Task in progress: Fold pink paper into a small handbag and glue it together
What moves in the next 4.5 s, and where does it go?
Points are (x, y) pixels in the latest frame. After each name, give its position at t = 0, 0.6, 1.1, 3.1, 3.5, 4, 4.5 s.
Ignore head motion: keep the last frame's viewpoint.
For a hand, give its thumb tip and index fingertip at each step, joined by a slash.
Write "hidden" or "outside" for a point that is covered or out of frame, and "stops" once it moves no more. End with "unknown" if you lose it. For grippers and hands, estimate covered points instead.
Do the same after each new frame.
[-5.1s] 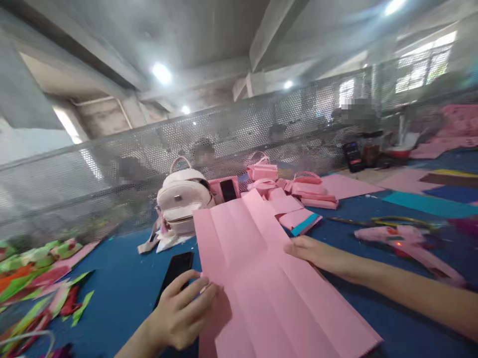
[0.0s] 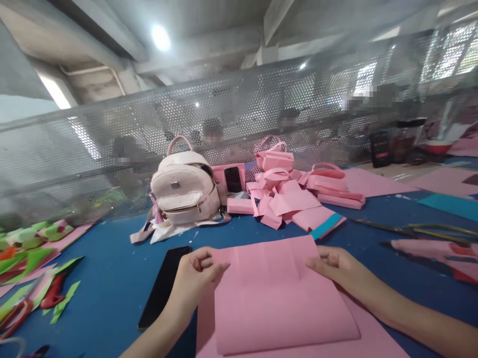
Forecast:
creased pink paper sheet: (278, 296) (281, 296) (280, 296) (297, 317) (297, 325) (294, 323) (296, 329)
left hand: (230, 259)/(224, 263) (231, 260)/(223, 273) (231, 260)/(229, 267) outside/(283, 353) unknown
right hand: (302, 257)/(287, 251) (304, 260)/(297, 266) (303, 260)/(296, 266) (259, 245)/(261, 249) (241, 253)/(243, 261) stops

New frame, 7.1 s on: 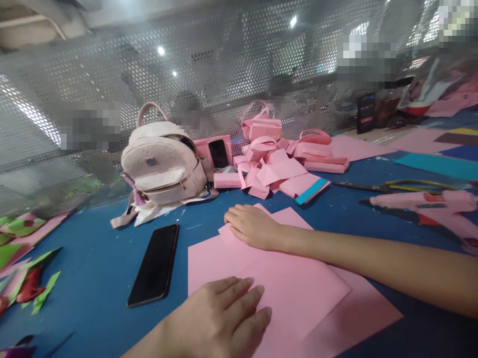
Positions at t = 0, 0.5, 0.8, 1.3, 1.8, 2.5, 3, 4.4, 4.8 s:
creased pink paper sheet: (284, 284) (284, 284) (284, 284) (281, 281) (262, 255) (243, 245) (241, 251) (246, 253) (244, 246)
left hand: (262, 323)/(270, 311) (260, 336)/(283, 328) (262, 338)/(284, 331) (233, 273)/(245, 258) (229, 264)/(242, 252) (210, 231)/(214, 227) (210, 228)/(206, 258) (208, 233)/(200, 256) (212, 231)/(208, 256)
right hand: (230, 225)/(230, 227) (230, 227)/(230, 227) (231, 227)/(231, 227) (231, 225)/(228, 226) (229, 220)/(226, 222) (222, 217)/(219, 219) (218, 222)/(215, 225) (256, 220)/(269, 225) (259, 216)/(269, 221)

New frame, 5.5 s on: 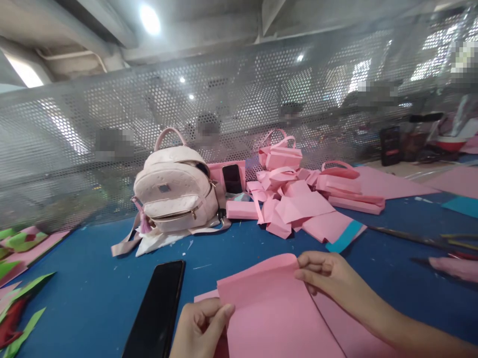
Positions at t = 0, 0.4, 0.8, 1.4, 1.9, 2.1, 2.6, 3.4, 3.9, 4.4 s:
creased pink paper sheet: (273, 320) (274, 323) (274, 323) (271, 321) (268, 317) (266, 316) (264, 312) (261, 308) stops
left hand: (236, 301)/(223, 335) (240, 303)/(222, 339) (239, 303)/(221, 338) (233, 301)/(215, 334) (228, 295)/(216, 327) (227, 294)/(215, 328) (221, 291)/(211, 321) (218, 287)/(218, 314) stops
right hand: (289, 272)/(300, 277) (291, 268)/(297, 273) (291, 268)/(286, 262) (292, 296)/(329, 304) (294, 293)/(335, 327) (295, 290)/(338, 328) (300, 297)/(343, 338) (303, 303)/(336, 328) (302, 306)/(329, 328) (301, 310)/(326, 331)

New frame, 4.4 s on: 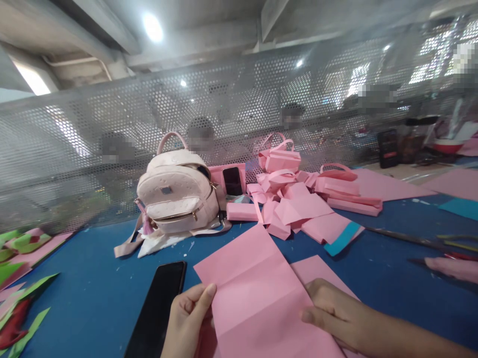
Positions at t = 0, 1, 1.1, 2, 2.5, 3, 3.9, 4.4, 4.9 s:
creased pink paper sheet: (260, 305) (260, 305) (260, 305) (258, 302) (257, 300) (256, 296) (253, 293) (249, 291) (266, 314)
left hand: (218, 283)/(219, 309) (218, 283)/(217, 311) (217, 284)/(217, 311) (215, 282)/(220, 300) (215, 280)/(220, 290) (213, 277)/(217, 287) (211, 275)/(212, 289) (210, 273)/(209, 285) (224, 287)/(223, 308)
right hand: (298, 306)/(323, 328) (296, 308)/(330, 327) (296, 308)/(329, 324) (302, 305)/(322, 328) (305, 307)/(326, 326) (304, 307)/(331, 331) (305, 309)/(335, 332) (308, 297)/outside (310, 291)/(328, 328)

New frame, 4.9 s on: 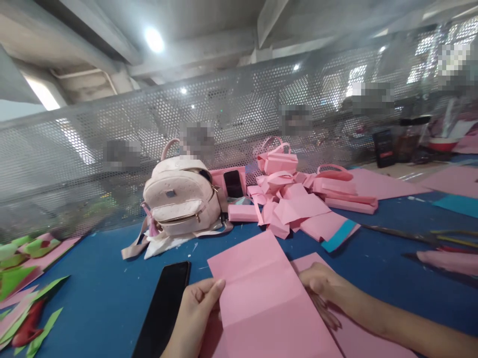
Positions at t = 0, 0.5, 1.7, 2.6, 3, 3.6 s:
creased pink paper sheet: (265, 303) (273, 316) (273, 312) outside outside outside
left hand: (226, 281)/(226, 301) (237, 296)/(237, 318) (235, 293)/(231, 325) (287, 352)/outside outside outside
right hand: (303, 280)/(321, 315) (287, 281)/(306, 294) (291, 285)/(306, 300) (291, 321)/(328, 329) (368, 298)/(404, 318) (425, 304)/(420, 315)

